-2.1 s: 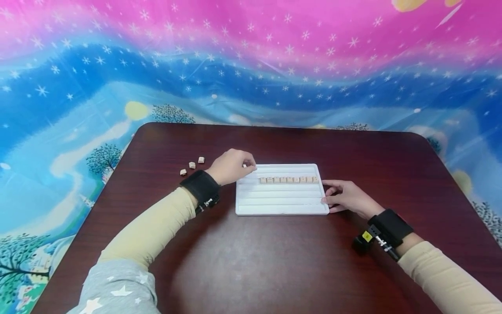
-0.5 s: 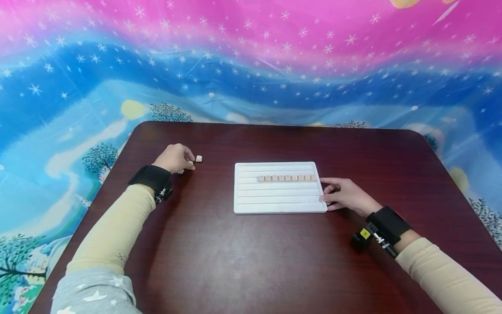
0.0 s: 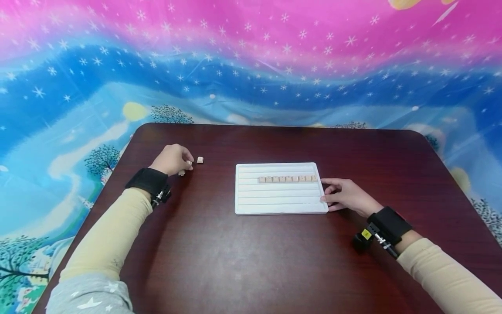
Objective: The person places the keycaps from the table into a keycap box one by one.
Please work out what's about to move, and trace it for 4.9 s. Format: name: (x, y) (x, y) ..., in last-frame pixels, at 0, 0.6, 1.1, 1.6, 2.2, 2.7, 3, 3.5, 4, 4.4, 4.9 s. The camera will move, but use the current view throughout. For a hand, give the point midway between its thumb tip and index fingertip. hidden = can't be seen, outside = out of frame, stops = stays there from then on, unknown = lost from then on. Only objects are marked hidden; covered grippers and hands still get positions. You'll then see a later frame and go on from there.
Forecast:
small beige keycap: (190, 164) (197, 162) (216, 165) (231, 170) (249, 174) (255, 179) stops
left hand: (193, 165) (201, 164) (219, 167) (235, 171) (253, 176) (256, 180) (257, 180) (258, 181) (258, 180) (259, 178) (251, 169)

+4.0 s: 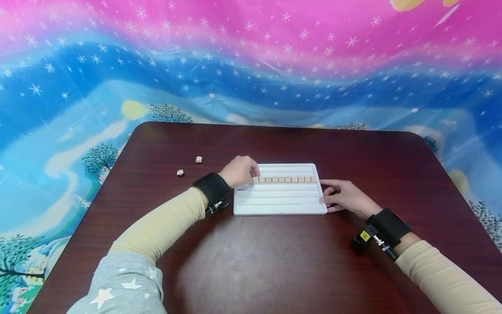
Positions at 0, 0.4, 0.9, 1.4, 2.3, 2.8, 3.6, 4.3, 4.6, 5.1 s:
small beige keycap: (180, 173) (180, 173) (180, 173) (180, 173) (181, 172) (182, 172) (202, 171) (227, 174) (239, 176) (248, 178)
left hand: (258, 181) (258, 179) (251, 170) (210, 161) (185, 174) (186, 173) (206, 171) (230, 176) (241, 177) (251, 180)

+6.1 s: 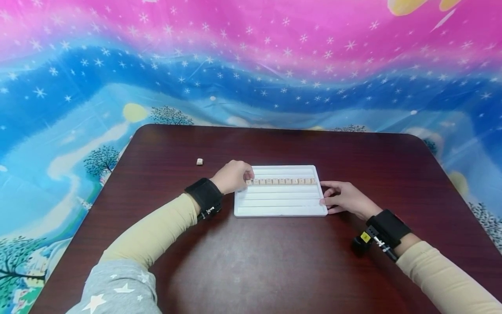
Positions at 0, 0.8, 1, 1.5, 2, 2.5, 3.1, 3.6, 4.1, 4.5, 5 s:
small beige keycap: (199, 161) (199, 161) (199, 161) (199, 161) (199, 162) (200, 162) (201, 161) (213, 160) (224, 164) (231, 169) (239, 174)
left hand: (250, 183) (252, 183) (253, 183) (251, 172) (215, 155) (204, 161) (205, 162) (217, 162) (229, 166) (236, 169) (243, 175)

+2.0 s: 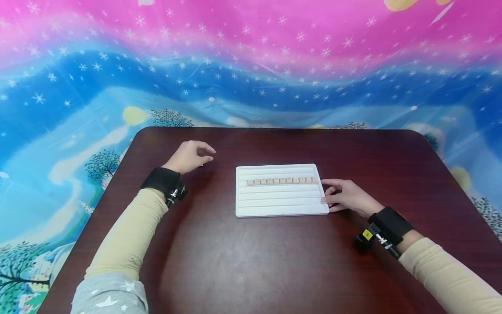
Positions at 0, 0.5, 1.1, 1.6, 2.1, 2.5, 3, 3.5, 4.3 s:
small beige keycap: (200, 163) (200, 163) (201, 162) (213, 161) (224, 165) (231, 170) (239, 174) (242, 179) (244, 182)
left hand: (215, 156) (204, 162) (206, 163) (217, 163) (229, 167) (236, 170) (243, 175) (245, 180) (247, 185)

